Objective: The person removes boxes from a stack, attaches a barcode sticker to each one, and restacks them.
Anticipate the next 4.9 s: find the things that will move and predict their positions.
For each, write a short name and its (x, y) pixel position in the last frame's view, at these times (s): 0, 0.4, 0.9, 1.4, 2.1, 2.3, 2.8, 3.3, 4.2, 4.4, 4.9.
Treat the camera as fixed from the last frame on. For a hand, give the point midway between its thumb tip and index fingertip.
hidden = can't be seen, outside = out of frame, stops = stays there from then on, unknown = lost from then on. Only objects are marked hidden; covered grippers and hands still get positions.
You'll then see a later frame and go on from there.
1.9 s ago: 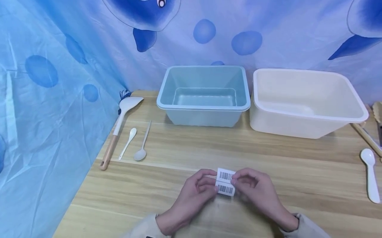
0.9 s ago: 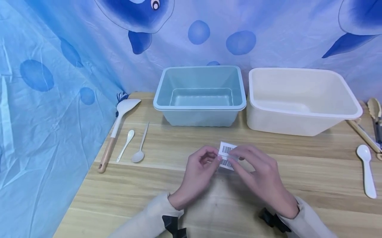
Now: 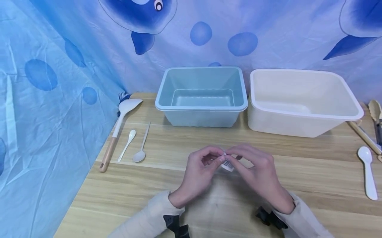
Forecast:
white barcode sticker: (227, 155) (227, 157) (229, 152) (227, 148) (232, 147) (231, 149) (230, 152) (228, 154) (226, 151) (227, 150) (216, 146)
white barcode sticker: (227, 165) (227, 166) (227, 163) (226, 164) (217, 171) (216, 172) stops
pale blue sticker backing sheet: (227, 162) (227, 163) (225, 157) (225, 157) (217, 164) (215, 167) stops
left hand: (223, 158) (222, 159) (220, 159) (216, 162) (208, 170) (207, 172) (208, 160) (222, 154) (218, 153) (217, 153) (206, 149)
right hand: (224, 157) (224, 157) (228, 152) (231, 148) (236, 142) (234, 144) (233, 147) (229, 151) (231, 152) (231, 150) (222, 147)

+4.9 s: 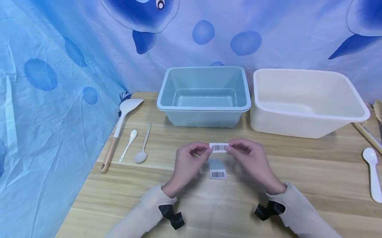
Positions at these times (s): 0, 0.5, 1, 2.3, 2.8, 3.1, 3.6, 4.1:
white barcode sticker: (219, 147) (205, 132) (202, 122) (203, 118) stops
left hand: (208, 150) (194, 139) (194, 130) (192, 128) (198, 127) (198, 127) (198, 127) (203, 148)
right hand: (225, 148) (209, 134) (206, 127) (209, 126) (201, 126) (203, 126) (203, 127) (219, 149)

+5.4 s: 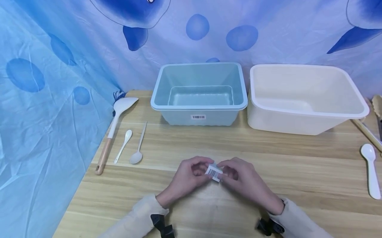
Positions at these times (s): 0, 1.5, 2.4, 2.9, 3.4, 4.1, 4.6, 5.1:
white barcode sticker: (214, 173) (218, 173) (221, 176) (225, 173) (227, 173) (227, 174) (229, 160) (249, 156)
left hand: (209, 172) (217, 165) (208, 163) (205, 164) (222, 173) (220, 174) (218, 160) (238, 155)
right hand: (215, 173) (218, 173) (220, 184) (225, 176) (225, 175) (228, 175) (238, 164) (257, 159)

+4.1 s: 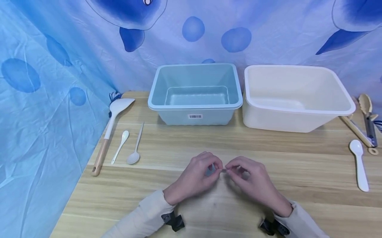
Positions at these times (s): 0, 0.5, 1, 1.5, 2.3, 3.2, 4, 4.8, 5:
white barcode sticker: (224, 171) (225, 157) (245, 153) (277, 139) (289, 123) (286, 121) stops
left hand: (217, 171) (215, 157) (235, 152) (266, 142) (279, 127) (276, 127) (281, 129) (274, 135) (255, 133)
right hand: (225, 172) (235, 160) (253, 156) (282, 143) (298, 127) (298, 125) (287, 124) (284, 129) (281, 127)

